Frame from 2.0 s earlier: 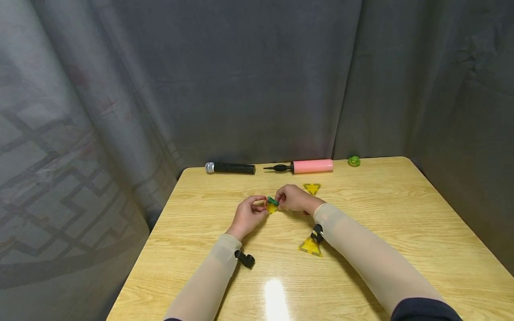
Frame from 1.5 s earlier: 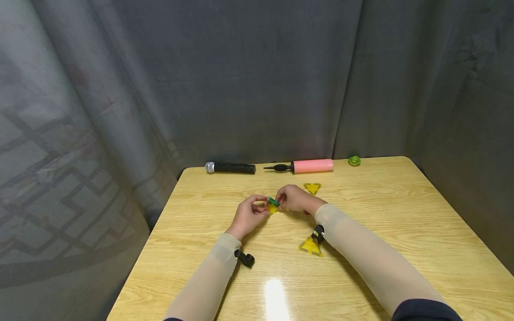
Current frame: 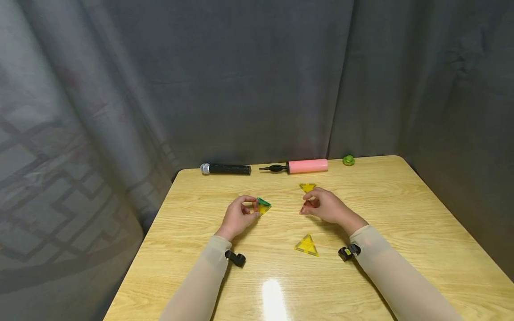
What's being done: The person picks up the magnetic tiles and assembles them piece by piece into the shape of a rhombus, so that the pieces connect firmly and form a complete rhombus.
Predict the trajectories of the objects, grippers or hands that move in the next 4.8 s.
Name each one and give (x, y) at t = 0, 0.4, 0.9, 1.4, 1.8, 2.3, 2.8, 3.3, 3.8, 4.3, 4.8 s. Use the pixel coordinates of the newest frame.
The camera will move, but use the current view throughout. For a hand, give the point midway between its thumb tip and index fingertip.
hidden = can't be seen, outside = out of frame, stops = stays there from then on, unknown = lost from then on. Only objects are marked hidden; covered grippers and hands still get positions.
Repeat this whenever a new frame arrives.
green triangular magnetic tile: (264, 202) (259, 203) (254, 200) stops
yellow triangular magnetic tile: (263, 210) (259, 210) (254, 207) stops
pink triangular magnetic tile: (255, 206) (250, 206) (247, 205) stops
pinkish-red triangular magnetic tile: (308, 209) (308, 209) (309, 209) (309, 209) (308, 211) (312, 210) (314, 210) (315, 207) stops
left hand: (261, 209) (255, 209) (250, 207) (247, 207) (245, 201) (263, 207) (285, 226) (298, 237) (306, 249) (308, 255) (304, 251)
right hand: (307, 207) (310, 208) (311, 209) (311, 211) (312, 212) (316, 213) (319, 210) (320, 209) (323, 202) stops

